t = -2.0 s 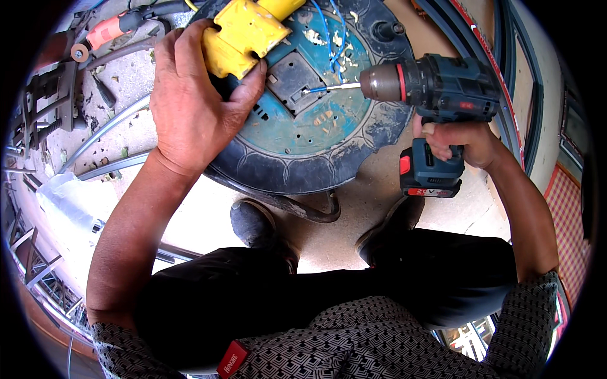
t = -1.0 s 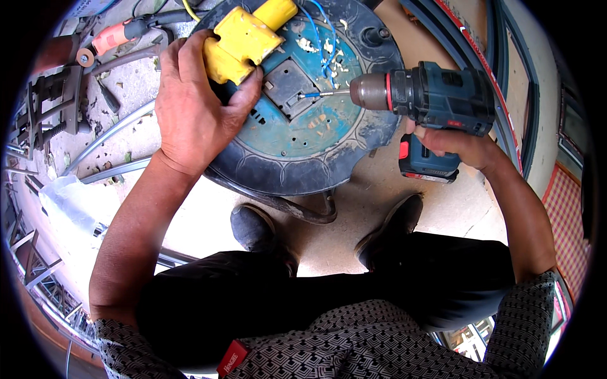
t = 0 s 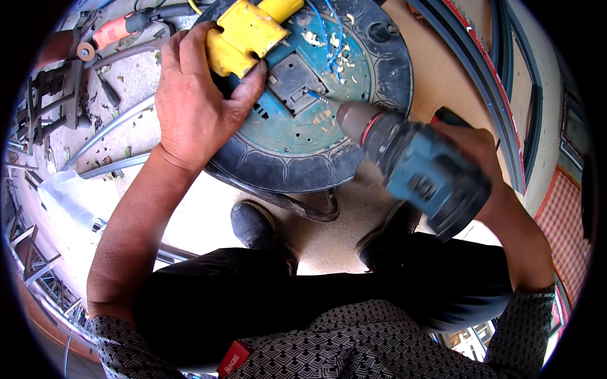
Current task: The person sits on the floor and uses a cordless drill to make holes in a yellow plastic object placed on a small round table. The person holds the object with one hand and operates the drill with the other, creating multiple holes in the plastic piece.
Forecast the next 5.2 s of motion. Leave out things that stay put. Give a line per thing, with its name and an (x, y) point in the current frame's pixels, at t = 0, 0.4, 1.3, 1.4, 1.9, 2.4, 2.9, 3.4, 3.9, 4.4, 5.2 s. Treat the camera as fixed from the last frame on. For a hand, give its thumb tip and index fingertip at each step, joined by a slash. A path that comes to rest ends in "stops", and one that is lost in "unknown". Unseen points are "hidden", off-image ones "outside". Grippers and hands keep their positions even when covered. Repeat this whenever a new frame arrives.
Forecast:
blue cordless drill: (415, 165) (438, 103) (431, 85) (431, 85) (429, 83) (431, 85) (428, 83) (425, 84) (428, 80) (435, 81) (427, 91)
right hand: (412, 191)/(414, 146) (423, 141)/(414, 130) (427, 131)/(413, 126) (426, 130)/(413, 125) (421, 126)/(409, 121) (426, 128)/(414, 123) (423, 124)/(411, 118) (422, 122)/(409, 116) (424, 120)/(413, 116) (429, 121)/(416, 114) (417, 128)/(407, 115)

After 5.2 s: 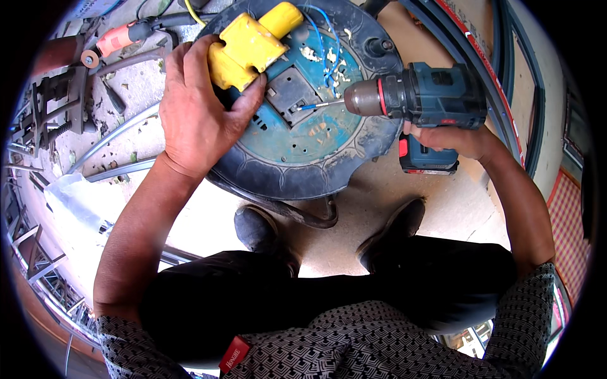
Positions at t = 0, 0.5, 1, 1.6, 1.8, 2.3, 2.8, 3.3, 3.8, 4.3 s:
blue cordless drill: (425, 99) (426, 98) (422, 102) (423, 104) (418, 108) (425, 103) (416, 108) (438, 104) (431, 108) (428, 106)
right hand: (415, 136)/(406, 123) (417, 137)/(406, 118) (413, 139)/(404, 114) (413, 142)/(405, 125) (411, 144)/(400, 120) (415, 142)/(406, 125) (407, 148)/(399, 130) (420, 142)/(414, 132) (412, 145)/(405, 134) (411, 146)/(405, 140)

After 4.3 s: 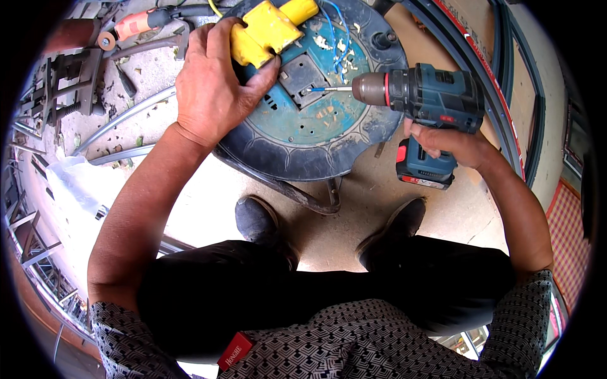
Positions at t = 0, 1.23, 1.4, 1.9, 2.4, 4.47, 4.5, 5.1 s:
blue cordless drill: (428, 98) (475, 184) (464, 209) (448, 209) (475, 200) (485, 208) (485, 208) (480, 207)
yellow plastic socket block: (268, 30) (271, 30) (261, 33) (261, 37) (276, 67) (294, 78) stops
left hand: (274, 64)/(233, 18) (270, 66)/(235, 19) (265, 73)/(232, 23) (253, 76)/(230, 28) (299, 102)/(246, 86) (327, 120)/(251, 82) (325, 121)/(248, 76) (316, 121)/(263, 59)
right hand: (412, 134)/(406, 130) (455, 205)/(458, 181) (447, 231)/(452, 203) (434, 235)/(439, 198) (454, 234)/(468, 198) (472, 248)/(461, 203) (472, 248)/(462, 202) (464, 243)/(459, 195)

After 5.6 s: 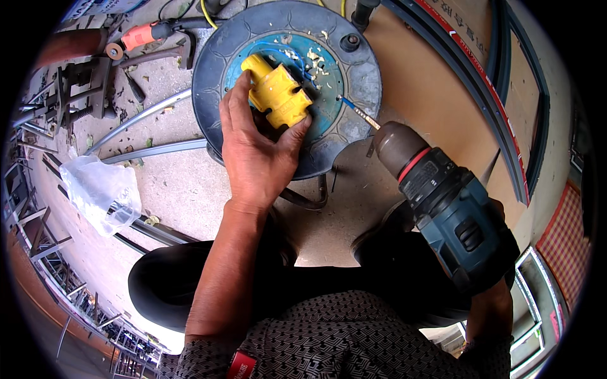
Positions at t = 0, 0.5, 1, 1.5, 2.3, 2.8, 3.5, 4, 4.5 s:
blue cordless drill: (451, 208) (453, 211) (455, 203) (456, 207) (458, 221) (510, 192) (520, 192) (514, 200) (507, 197)
left hand: (304, 124)/(246, 76) (308, 122)/(249, 74) (307, 121)/(244, 77) (309, 120)/(245, 77) (307, 119)/(243, 78) (307, 126)/(236, 77) (377, 200)/(373, 186) (370, 156)/(360, 143) (361, 152)/(351, 144)
right hand: (432, 247)/(431, 201) (411, 252)/(428, 214) (428, 247)/(446, 192) (434, 248)/(438, 205) (437, 255)/(446, 200) (523, 212)/(501, 191) (508, 240)/(512, 190) (519, 244)/(513, 197) (494, 234)/(506, 201)

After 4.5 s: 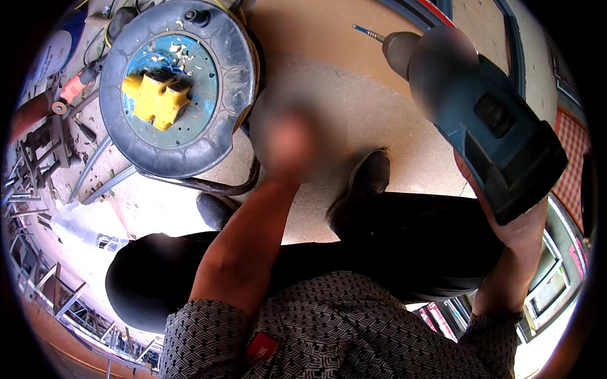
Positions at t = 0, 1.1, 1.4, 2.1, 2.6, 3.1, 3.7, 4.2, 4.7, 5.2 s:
blue cordless drill: (479, 119) (453, 67) (440, 60) (424, 62) (421, 64) (417, 63) (420, 66) (428, 86) (458, 109) (453, 103)
small metal plate with holes: hidden (346, 145) (181, 105) (173, 100) (170, 100) (167, 100) (156, 103) stops
long thin screw: (293, 98) (293, 98) (293, 98) (293, 98) (293, 98) (293, 98) (293, 98) (293, 98) (285, 106) (272, 119)
left hand: (307, 118)/(294, 113) (327, 163)/(326, 150) (180, 133)/(163, 129) (173, 118)/(163, 106) (170, 118)/(161, 105) (169, 114)/(160, 106) (234, 136)/(225, 131) (316, 165)/(309, 152) (316, 104)/(313, 85) (335, 113)/(332, 100)
right hand: (474, 174)/(479, 125) (457, 123)/(470, 74) (453, 104)/(453, 62) (436, 106)/(437, 64) (443, 107)/(433, 61) (426, 127)/(426, 74) (435, 130)/(432, 72) (430, 154)/(446, 85) (447, 164)/(453, 99) (454, 170)/(480, 109)

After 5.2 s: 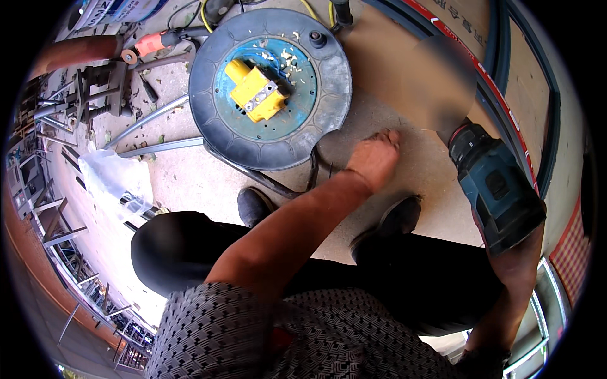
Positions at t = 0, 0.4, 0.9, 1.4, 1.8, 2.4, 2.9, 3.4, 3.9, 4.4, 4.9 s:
blue cordless drill: (488, 173) (503, 179) (481, 212) (484, 211) (484, 214) (481, 203) (463, 206) (445, 228) (499, 197) (501, 189) (495, 193)
long thin screw: (359, 148) (355, 162) (286, 133) (270, 142) (279, 138) hidden hidden hidden (242, 88) (255, 85) (260, 89)
left hand: (389, 154)/(389, 142) (353, 170)/(353, 155) (287, 148)/(277, 134) (281, 146)/(276, 133) (283, 146)/(282, 131) (282, 140)/(291, 127) (287, 137)/(291, 119) (287, 133)/(293, 114) (241, 94)/(229, 82) (251, 89)/(241, 81) (256, 96)/(248, 86)
right hand: (476, 226)/(507, 182) (485, 212)/(494, 183) (453, 251)/(477, 187) (467, 243)/(488, 187) (464, 246)/(484, 187) (464, 239)/(481, 184) (445, 223)/(455, 195) (439, 224)/(444, 187) (478, 228)/(490, 193) (511, 210)/(501, 191) (488, 226)/(494, 197)

